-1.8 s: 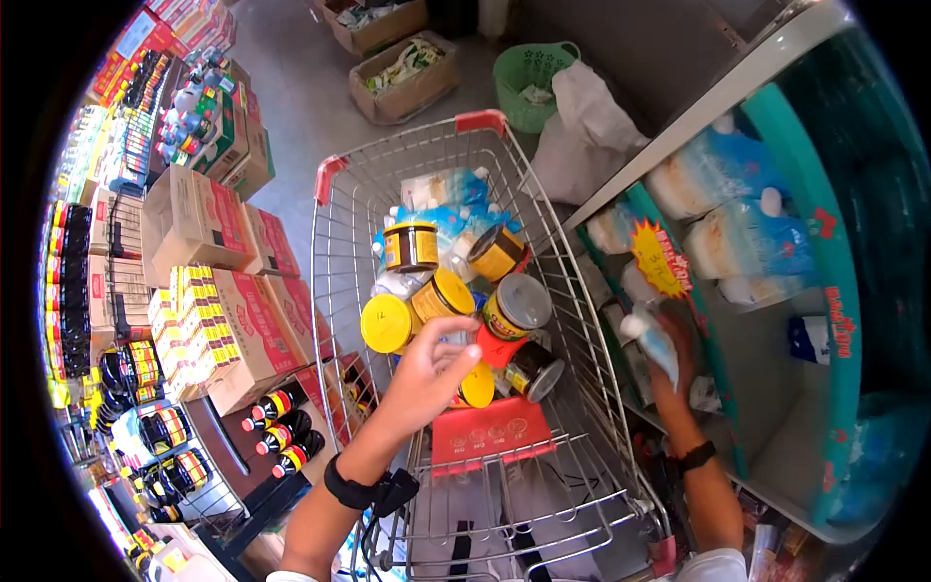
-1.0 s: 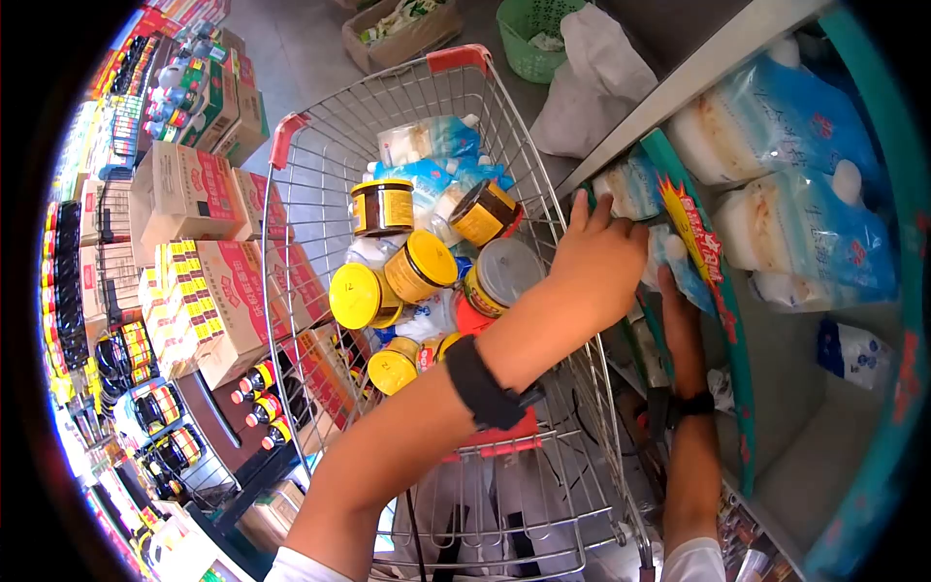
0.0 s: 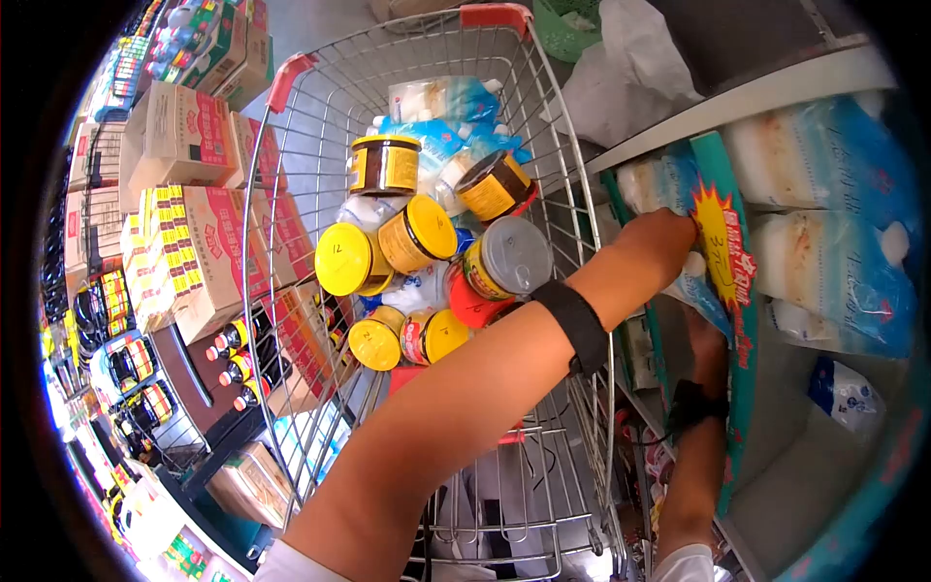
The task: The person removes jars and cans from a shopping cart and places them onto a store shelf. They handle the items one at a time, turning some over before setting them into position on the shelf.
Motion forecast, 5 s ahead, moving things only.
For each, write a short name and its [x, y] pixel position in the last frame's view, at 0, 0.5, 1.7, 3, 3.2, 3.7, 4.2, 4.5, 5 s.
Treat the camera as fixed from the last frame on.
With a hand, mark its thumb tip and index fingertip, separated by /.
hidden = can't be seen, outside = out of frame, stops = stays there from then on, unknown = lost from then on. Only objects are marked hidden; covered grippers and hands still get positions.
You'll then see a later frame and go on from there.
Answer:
blue and white salt pouch: [700, 292] [702, 282] [683, 267] [678, 248] stops
left hand: [670, 255]/[677, 242] [665, 254]/[674, 240] [663, 236]/[662, 228] [360, 294]/[348, 275] [350, 306]/[336, 291] [346, 332]/[324, 301] [348, 327]/[328, 297] stops
right hand: [696, 300]/[707, 279] [705, 292]/[718, 274] [700, 272]/[710, 264] [661, 297]/[686, 282] [600, 279]/[638, 249] [479, 144]/[501, 127] [494, 142]/[507, 131] [496, 146]/[505, 139] [484, 149]/[499, 146]

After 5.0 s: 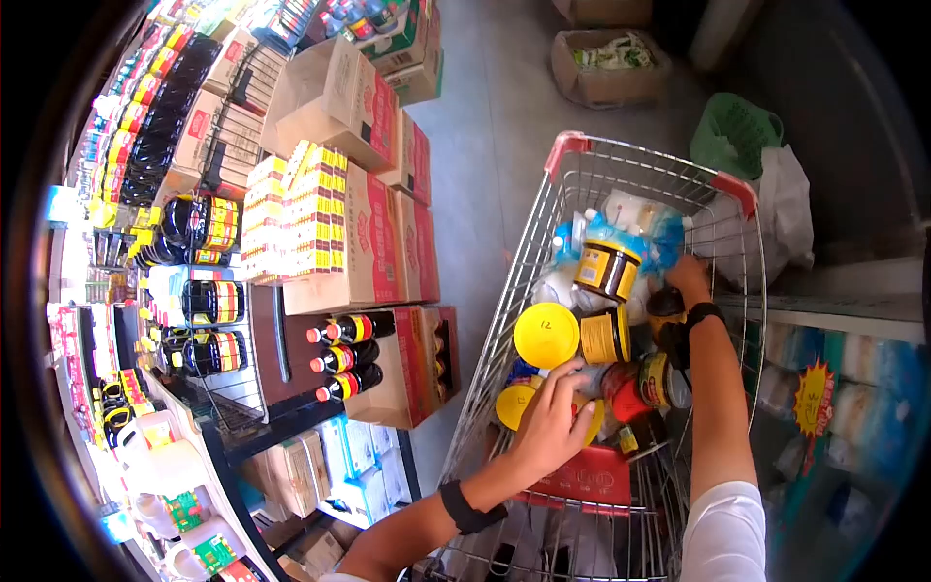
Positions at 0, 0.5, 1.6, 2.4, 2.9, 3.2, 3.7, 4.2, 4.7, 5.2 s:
metal shopping cart: [608, 368] [608, 368] [608, 368] [608, 368] [608, 368] [627, 399] [620, 439] stops
right hand: [667, 272]/[675, 271] [590, 258]/[617, 255] unknown

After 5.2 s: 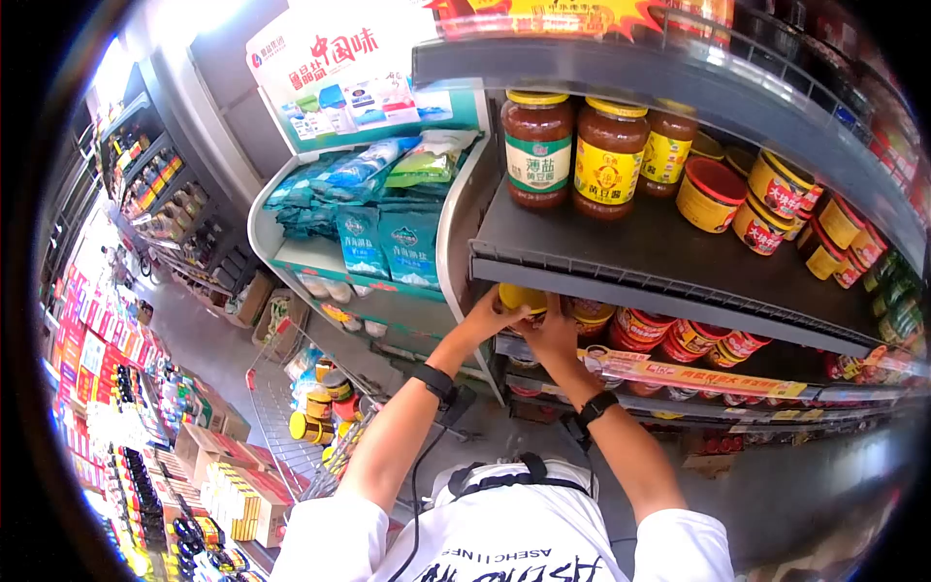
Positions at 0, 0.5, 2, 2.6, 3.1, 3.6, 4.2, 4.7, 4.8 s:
yellow-lidded sauce jar: hidden hidden hidden [349, 436] [349, 436] [348, 432] [346, 432] [275, 432] [245, 437]
left hand: [527, 306]/[521, 287] [574, 299]/[562, 268] [585, 292]/[581, 264] [463, 369]/[459, 345] [297, 434]/[293, 433] [340, 421]/[340, 430] [334, 424]/[334, 435] [261, 439]/[274, 439] [228, 443]/[237, 445]
right hand: [512, 317]/[548, 283] [562, 308]/[581, 286] [557, 340]/[573, 307] [471, 387]/[470, 372] [326, 414]/[325, 404] [350, 418]/[348, 404] [344, 418]/[343, 404] [303, 424]/[306, 407] [281, 440]/[273, 411]

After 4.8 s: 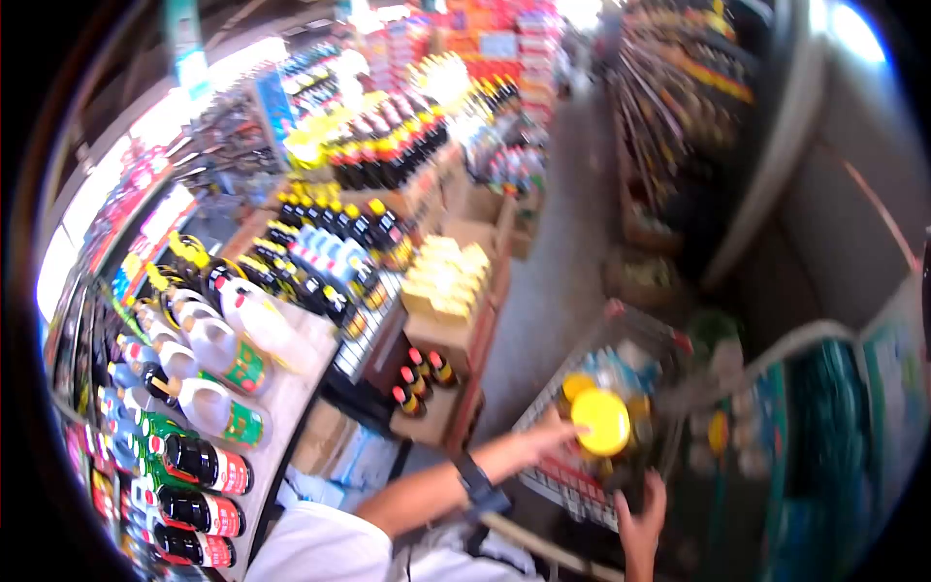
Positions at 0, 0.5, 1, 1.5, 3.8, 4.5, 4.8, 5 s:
yellow-lidded sauce jar: [596, 423] [643, 497] outside outside hidden hidden hidden hidden
left hand: [595, 428]/[580, 409] [619, 499]/[620, 478] [532, 445]/[528, 435] [512, 519]/[520, 496] unknown
right hand: [615, 498]/[648, 476] [613, 535]/[682, 492] outside outside unknown

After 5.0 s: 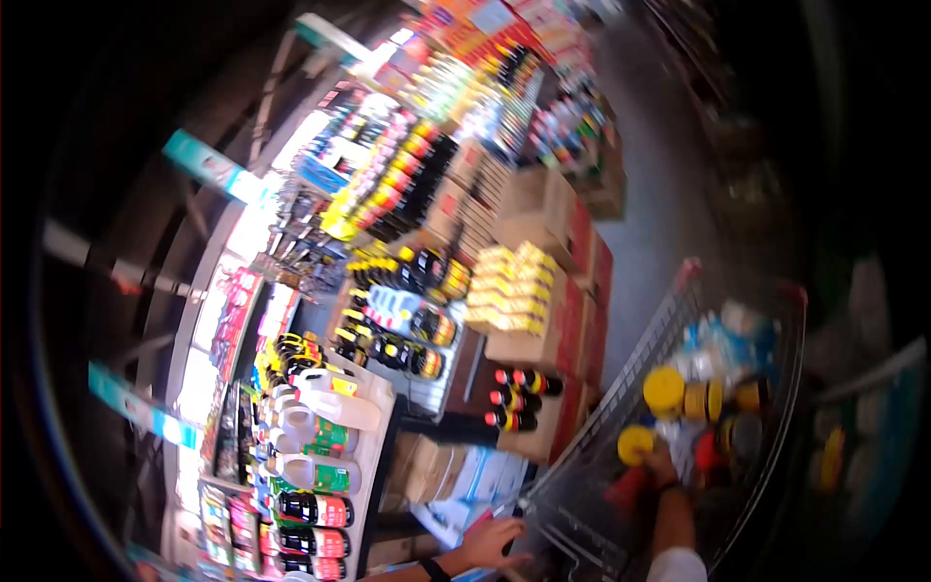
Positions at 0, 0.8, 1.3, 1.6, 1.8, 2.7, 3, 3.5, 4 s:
yellow-lidded sauce jar: [637, 447] [637, 445] [638, 441] [652, 452] [653, 479] hidden hidden hidden hidden
metal shopping cart: [695, 425] [691, 414] [676, 421] [634, 460] [591, 501] outside outside outside [532, 532]
left hand: [528, 555]/[521, 537] [532, 550]/[524, 531] [530, 552]/[520, 533] [521, 557]/[509, 533] [512, 562]/[502, 539] outside/[511, 567] outside/[509, 572] outside/[508, 573] outside/[506, 566]
right hand: [634, 447]/[639, 434] [635, 446]/[656, 442] [643, 438]/[645, 438] [655, 445]/[657, 442] [662, 472]/[650, 463] unknown

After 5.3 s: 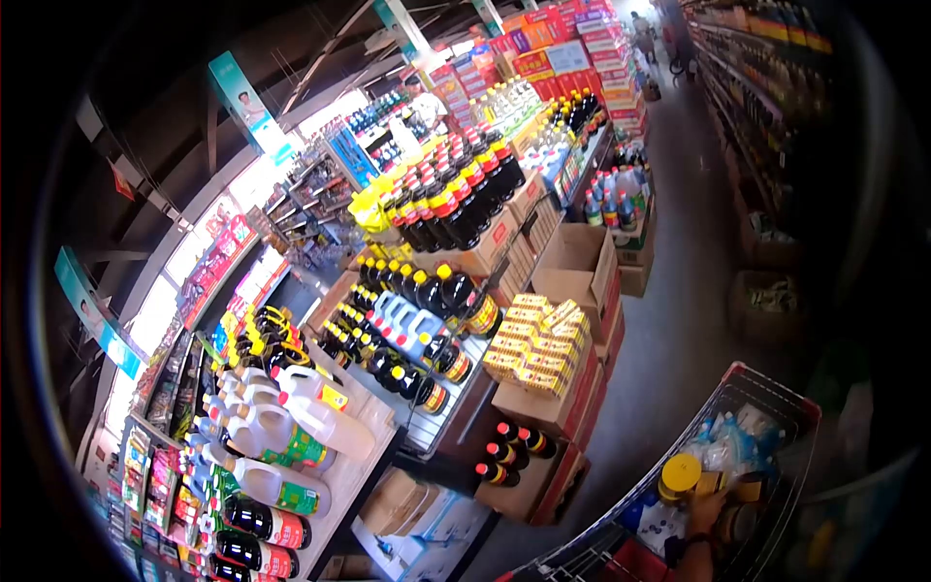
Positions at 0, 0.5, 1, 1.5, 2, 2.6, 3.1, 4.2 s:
yellow-lidded sauce jar: hidden [712, 486] [712, 485] [712, 484] [737, 490] outside outside outside
metal shopping cart: hidden [694, 492] [699, 491] [704, 490] [669, 538] outside outside outside

